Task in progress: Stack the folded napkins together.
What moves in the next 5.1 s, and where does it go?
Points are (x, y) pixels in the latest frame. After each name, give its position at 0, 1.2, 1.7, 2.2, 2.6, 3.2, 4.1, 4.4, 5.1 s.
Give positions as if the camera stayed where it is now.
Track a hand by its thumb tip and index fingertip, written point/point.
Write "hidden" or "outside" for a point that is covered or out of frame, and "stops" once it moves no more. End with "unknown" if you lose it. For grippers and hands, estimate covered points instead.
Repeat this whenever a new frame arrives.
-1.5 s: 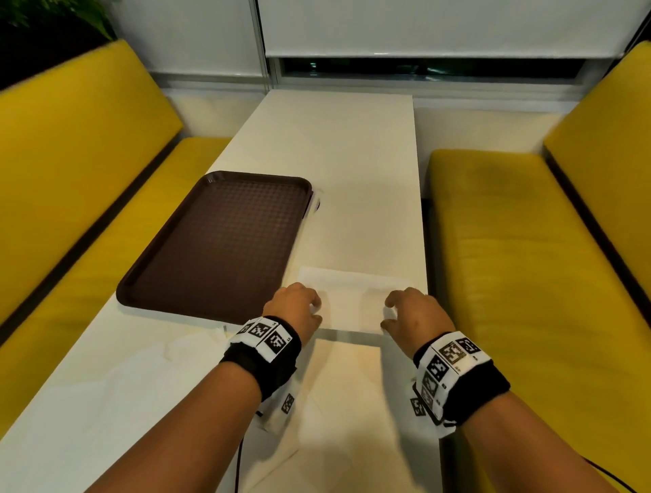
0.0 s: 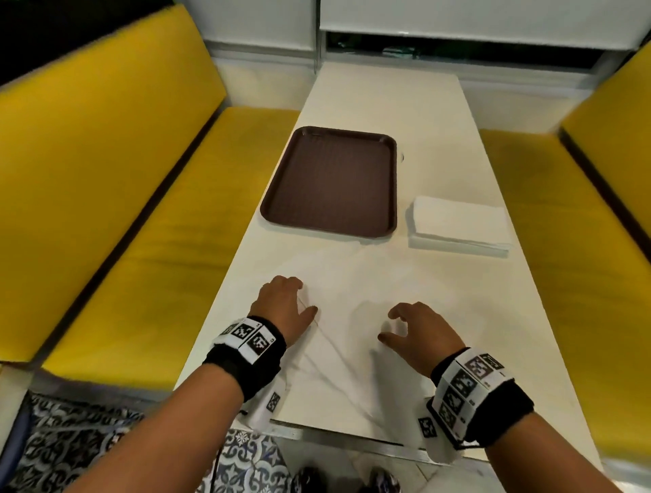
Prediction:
white paper napkin: (351, 330) (349, 322) (355, 276) (339, 238) (350, 218) (444, 219) (498, 212) (499, 202) (467, 219)
left hand: (315, 305)/(300, 282) (323, 299)/(309, 294) (329, 249)/(326, 247) (293, 228)/(293, 211) (293, 185)/(306, 175) (358, 161)/(385, 176) (454, 190)/(463, 178) (464, 189)/(461, 168) (426, 215)/(426, 207)
right hand: (379, 332)/(388, 314) (371, 338)/(379, 321) (394, 268)/(412, 247) (391, 232)/(387, 230) (427, 195)/(417, 190) (571, 166)/(511, 197) (541, 212)/(551, 215) (533, 208)/(526, 202) (494, 220)/(506, 218)

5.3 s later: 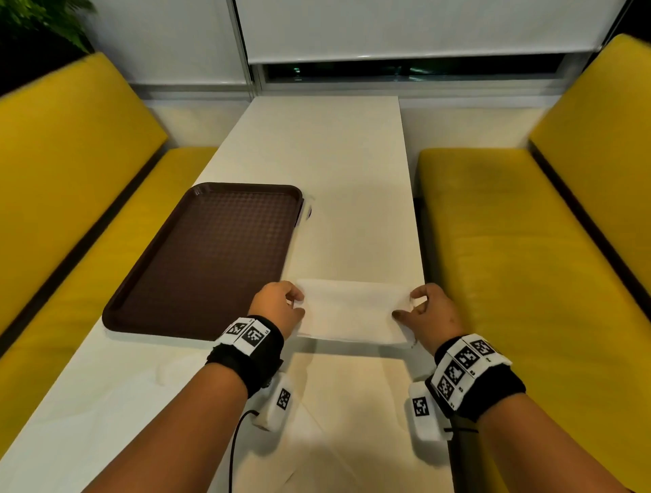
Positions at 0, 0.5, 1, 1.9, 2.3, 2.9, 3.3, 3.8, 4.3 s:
white paper napkin: hidden hidden (333, 438) (333, 438) (327, 431) (304, 386) (308, 356) (315, 321) (327, 331)
left hand: (302, 309)/(301, 301) (315, 320)/(315, 306) (237, 335)/(235, 329) (159, 487)/(159, 444) (158, 486)/(159, 444) (148, 476)/(148, 438) (141, 454)/(140, 443) (114, 378)/(143, 347) (130, 303)/(188, 330)
right hand: (394, 312)/(411, 298) (389, 322)/(390, 313) (334, 351)/(342, 335) (249, 402)/(279, 397) (257, 393)/(277, 405) (250, 400)/(252, 403) (232, 398)/(230, 391) (285, 398)/(283, 368) (432, 320)/(380, 380)

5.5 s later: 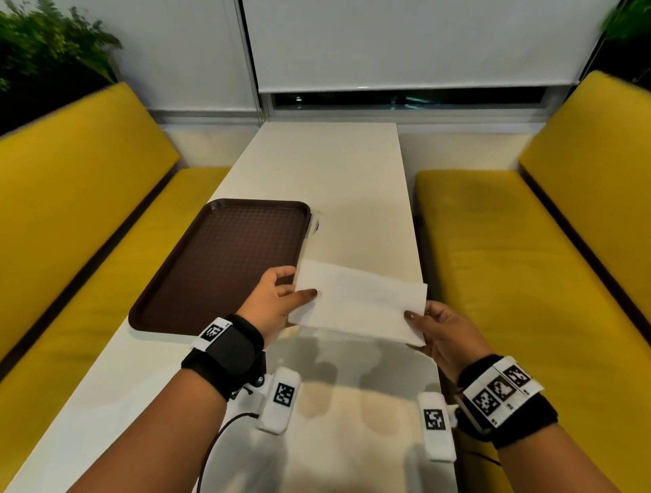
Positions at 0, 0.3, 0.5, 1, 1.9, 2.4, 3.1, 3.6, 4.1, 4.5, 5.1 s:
white paper napkin: (358, 303) (360, 299) (358, 309) (357, 309) (351, 314) stops
white paper napkin: hidden hidden hidden hidden (283, 489) (283, 489) outside (245, 427) (266, 389) (289, 388) (333, 392)
left hand: (313, 291)/(296, 270) (312, 305)/(300, 289) (313, 320)/(308, 313) (314, 316)/(313, 308) (249, 356)/(247, 354) (217, 472)/(205, 425) (216, 474)/(202, 417) (160, 417)/(157, 392) (177, 408)/(190, 393) (190, 385)/(210, 379) (258, 357)/(259, 330)
right hand: (406, 314)/(400, 307) (399, 303)/(408, 309) (398, 310)/(410, 319) (401, 309)/(405, 299) (329, 375)/(337, 362) (261, 466)/(282, 431) (253, 457)/(256, 455) (268, 384)/(271, 386) (329, 372)/(323, 364) (387, 352)/(354, 395) (394, 382)/(392, 339)

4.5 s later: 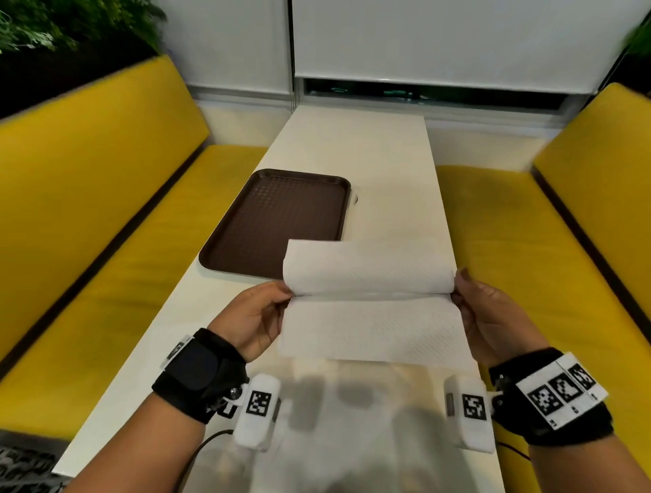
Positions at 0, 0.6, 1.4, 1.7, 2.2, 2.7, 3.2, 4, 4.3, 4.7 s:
white paper napkin: (370, 300) (401, 309) (407, 261) (404, 268) stops
white paper napkin: hidden hidden hidden hidden hidden hidden (352, 402) (352, 402) (354, 373) (378, 347)
left hand: (292, 292)/(311, 287) (341, 279)/(339, 260) (369, 252)/(364, 242) (368, 257)/(365, 249) (365, 262)/(361, 252) (370, 273)/(362, 262) (342, 272)/(335, 267) (277, 387)/(273, 362) stops
right hand: (457, 269)/(437, 292) (466, 287)/(453, 269) (444, 255)/(452, 245) (435, 258)/(449, 251) (434, 266)/(449, 255) (426, 281)/(430, 273) (391, 303)/(395, 294) (349, 352)/(366, 350) (358, 339)/(365, 347) (385, 314)/(390, 320)

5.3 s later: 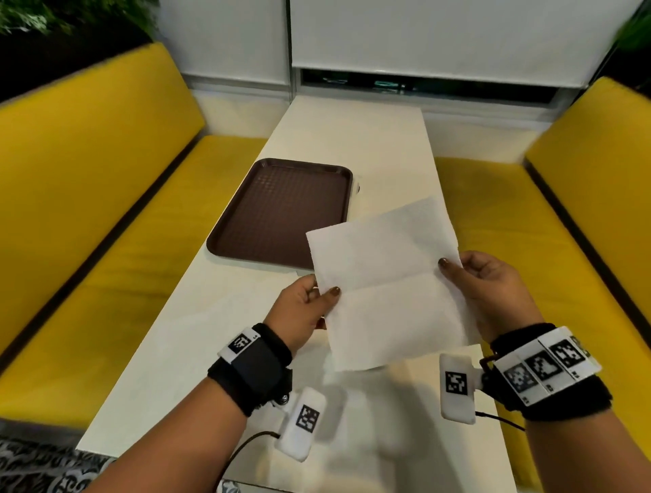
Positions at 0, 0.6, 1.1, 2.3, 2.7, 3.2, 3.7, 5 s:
white paper napkin: (392, 285) (374, 284) (371, 307) (406, 253) (400, 259) (398, 262) (400, 260) (404, 253)
left hand: (335, 289)/(341, 282) (300, 270)/(318, 270) (320, 279)/(324, 264) (382, 229)/(371, 211) (372, 232)/(364, 228) (368, 242)/(359, 234) (375, 252)/(374, 249) (261, 348)/(246, 321)
right hand: (441, 261)/(439, 263) (470, 247)/(440, 274) (430, 281)/(429, 265) (449, 243)/(449, 245) (437, 247)/(448, 241) (434, 253)/(447, 247) (428, 262)/(430, 256) (304, 318)/(326, 288)

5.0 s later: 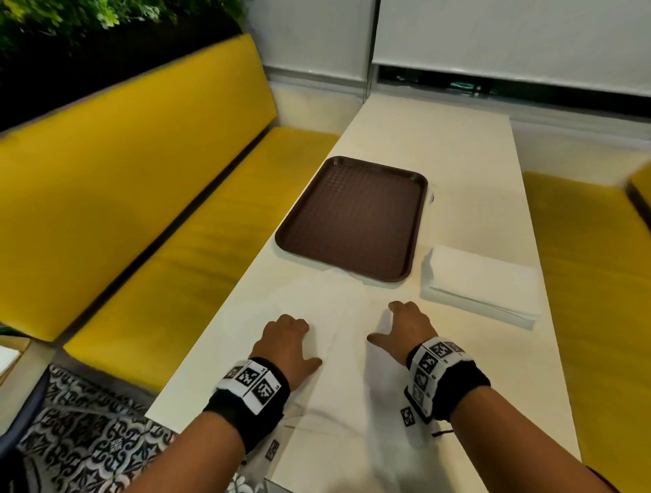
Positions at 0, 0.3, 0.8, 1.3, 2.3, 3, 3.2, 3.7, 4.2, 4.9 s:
white paper napkin: (351, 361) (351, 361) (351, 361) (356, 356) (349, 317) (340, 294) (363, 317) (401, 315) (444, 287) (503, 295)
left hand: (321, 355)/(307, 323) (322, 362)/(309, 327) (321, 362)/(308, 329) (323, 362)/(308, 327) (328, 258)/(326, 263) (296, 209)/(308, 232) (284, 206)/(309, 249) (366, 274)/(361, 249) (458, 278)/(461, 265) (478, 235)/(479, 239)
right hand: (367, 331)/(391, 303) (363, 327)/(385, 316) (362, 331)/(380, 317) (367, 327)/(377, 331) (427, 286)/(390, 309) (408, 312)/(404, 301) (430, 298)/(427, 290) (462, 288)/(456, 285) (448, 293)/(448, 297) (555, 307)/(544, 312)

